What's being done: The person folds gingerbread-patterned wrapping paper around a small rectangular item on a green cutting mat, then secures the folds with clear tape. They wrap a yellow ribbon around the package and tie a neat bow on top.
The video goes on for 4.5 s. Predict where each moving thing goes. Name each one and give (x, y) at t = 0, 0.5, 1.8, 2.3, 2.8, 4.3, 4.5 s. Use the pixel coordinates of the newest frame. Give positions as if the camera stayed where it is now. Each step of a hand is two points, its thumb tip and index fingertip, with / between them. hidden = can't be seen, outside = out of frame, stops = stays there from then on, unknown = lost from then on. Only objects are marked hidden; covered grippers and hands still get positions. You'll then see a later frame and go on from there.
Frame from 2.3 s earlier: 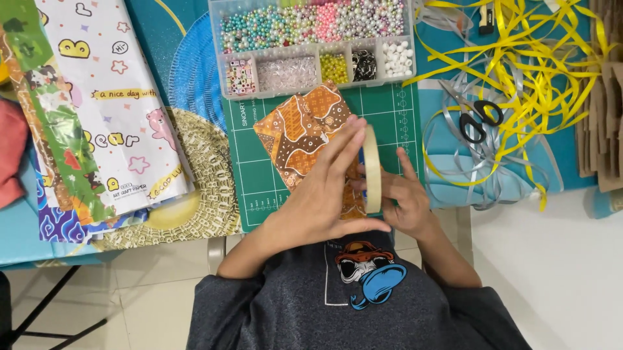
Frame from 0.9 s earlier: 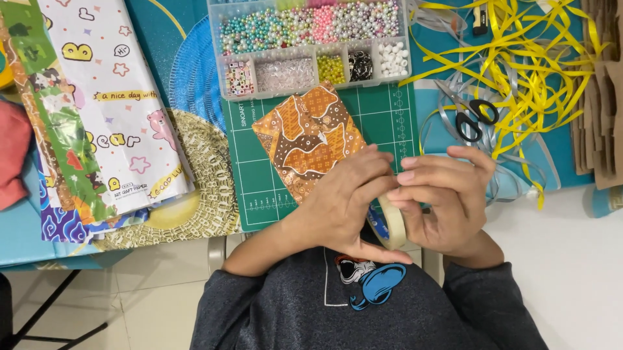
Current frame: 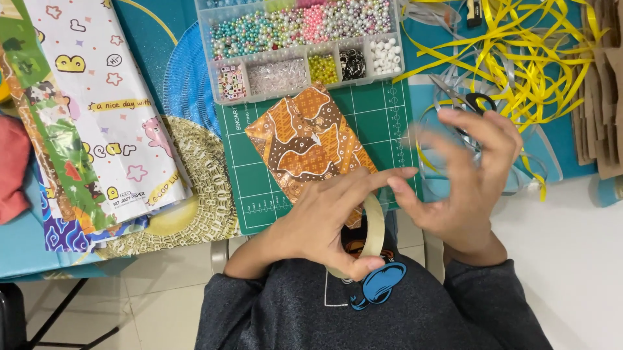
roll of clear tape: (362, 233) (344, 220) (342, 231) (343, 231) (347, 221) (489, 81) (489, 81)
black-handled scissors: (465, 105) (465, 105) (426, 212) (421, 209) (467, 115) (451, 107) (451, 107)
left hand: (387, 263)/(403, 177) (367, 246)/(380, 157) (369, 244)/(385, 172) (372, 247)/(389, 172) (369, 243)/(364, 147) (358, 182)/(354, 144) (359, 214)/(342, 163)
right hand: (392, 178)/(414, 131) (474, 127)/(478, 106) (430, 248)/(414, 212) (426, 227)/(410, 208) (456, 132)/(484, 100) (379, 198)/(373, 203) (383, 240)/(410, 226)

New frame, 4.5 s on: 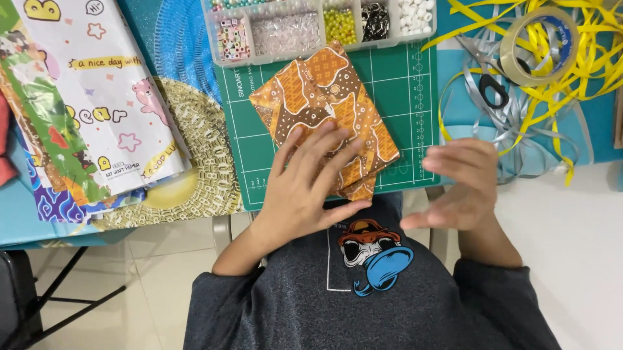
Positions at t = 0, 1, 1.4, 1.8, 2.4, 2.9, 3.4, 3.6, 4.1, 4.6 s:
left hand: (373, 198)/(358, 140) (340, 178)/(357, 165) (345, 175)/(357, 163) (343, 175)/(355, 163) (344, 175)/(355, 163) (344, 174)/(356, 162) (348, 178)/(352, 161) (350, 178)/(349, 160) (351, 179)/(349, 159) (348, 183)/(347, 160)
right hand: (397, 226)/(432, 216) (372, 201)/(374, 210) (364, 173)/(380, 178) (374, 206)/(382, 199) (360, 206)/(369, 202) (353, 195)/(367, 188) (373, 175)/(362, 168) (367, 176)/(358, 167) (359, 167)/(373, 133) (357, 171)/(386, 130)

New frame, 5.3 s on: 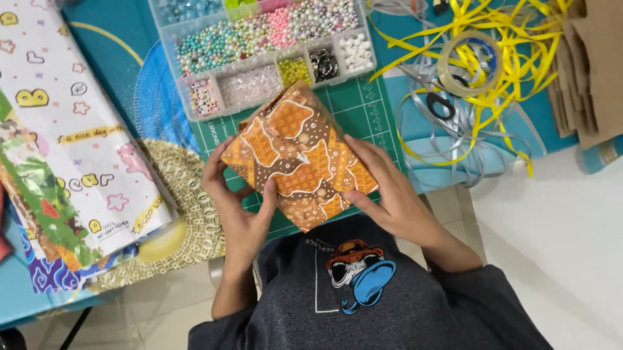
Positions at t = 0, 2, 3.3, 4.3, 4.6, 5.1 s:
orange patterned wrapped package: (300, 157) (314, 147) stops
length of yellow ribbon: hidden hidden (257, 137) (323, 145) (318, 149) (313, 148)
left hand: (272, 180)/(219, 148) (325, 199)/(303, 169) (132, 152)/(127, 144) (292, 158)/(290, 165) (259, 159)/(258, 176) (251, 160)/(254, 176)
right hand: (343, 194)/(349, 137) (511, 12)/(495, 24) (509, 70)/(515, 44) (359, 141)/(358, 137) (381, 140)/(383, 140) (378, 138)/(379, 139)

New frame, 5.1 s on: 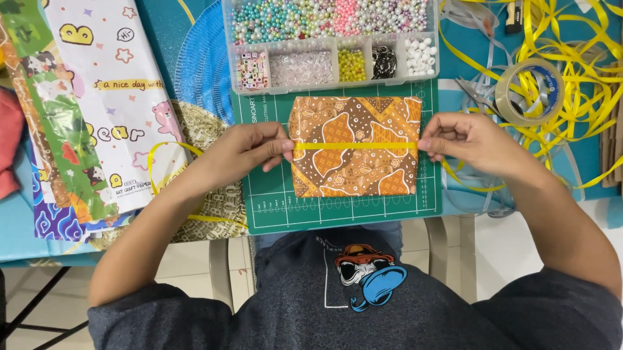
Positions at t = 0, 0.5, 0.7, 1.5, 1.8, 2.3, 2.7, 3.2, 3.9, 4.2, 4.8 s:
orange patterned wrapped package: (355, 147) (355, 147) (356, 148) (369, 159) (375, 171) (362, 165) (361, 164) (361, 171) (369, 167) stops
length of yellow ribbon: (355, 146) (355, 149) (356, 149) (368, 172) (276, 156) (294, 168) (287, 170) (448, 173) (415, 23) (447, 71) (485, 87)
left hand: (292, 145)/(290, 162) (290, 148)/(289, 160) (296, 149)/(290, 154) (304, 161)/(303, 97) (301, 180)/(314, 127) (304, 172)/(307, 137) (261, 142)/(220, 158) (306, 167)/(303, 190) (424, 33)/(415, 41) (445, 47)/(442, 43) (483, 67)/(492, 48)
right hand: (422, 149)/(421, 150) (418, 154)/(412, 139) (409, 153)/(403, 125) (418, 159)/(409, 142) (420, 163)/(415, 135) (425, 151)/(415, 144) (459, 154)/(484, 155) (465, 163)/(462, 178) (523, 5)/outside (506, 14)/outside (472, 70)/(478, 49)

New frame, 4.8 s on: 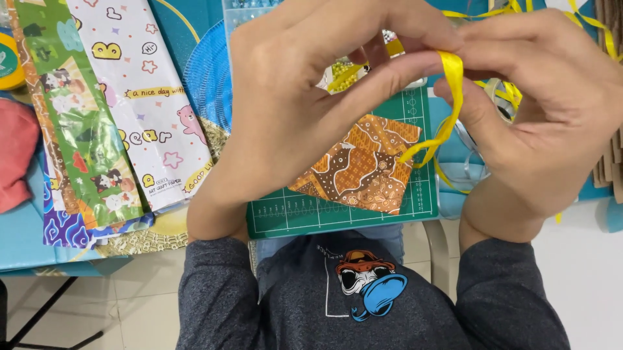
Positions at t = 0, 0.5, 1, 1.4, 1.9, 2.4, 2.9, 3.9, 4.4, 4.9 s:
length of yellow ribbon: (453, 78) (458, 81) (453, 88) (488, 99) (474, 36) (484, 63) (498, 103) (409, 121) (360, 136) (356, 135)
left hand: (443, 56)/(448, 40) (441, 55)/(448, 38) (422, 63)/(429, 45) (473, 54)/(482, 36) (430, 56)/(439, 36) (426, 71)/(434, 49) (447, 68)/(456, 46) (392, 128)/(373, 128) (343, 273)/(341, 265) (368, 186)/(328, 176)
right hand: (445, 66)/(450, 49) (452, 74)/(453, 54) (356, 119)/(340, 103) (361, 108)/(346, 94) (496, 22)/(485, 14) (469, 170)/(550, 41) (498, 125)/(519, 71) (539, 17)/(505, 17) unknown

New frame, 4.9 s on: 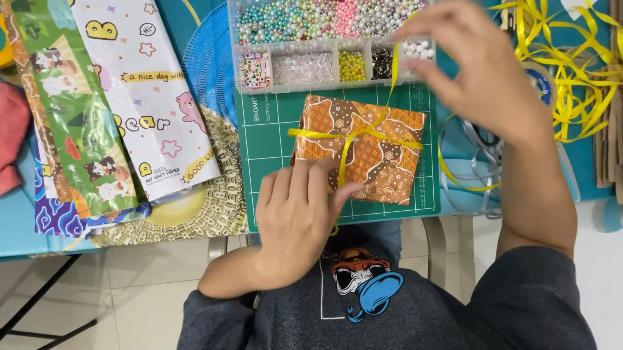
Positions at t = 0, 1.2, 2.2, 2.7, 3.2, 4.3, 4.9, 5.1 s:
length of yellow ribbon: (360, 133) (369, 146) (355, 130) (352, 126) (352, 129) (350, 142) (361, 146) (361, 147)
left hand: (370, 187)/(329, 175) (323, 163)/(319, 168) (327, 145)/(322, 142) (326, 138)/(323, 138) (332, 144)/(329, 135) (322, 145)/(317, 149) (320, 180)/(325, 192) (316, 182)/(321, 203)
right hand: (392, 95)/(383, 71) (398, 142)/(398, 142) (361, 112)/(361, 113) (363, 100)/(359, 106) (364, 106)/(358, 107) (346, 148)/(346, 149) (408, 127)/(400, 130) (408, 125)/(404, 134)

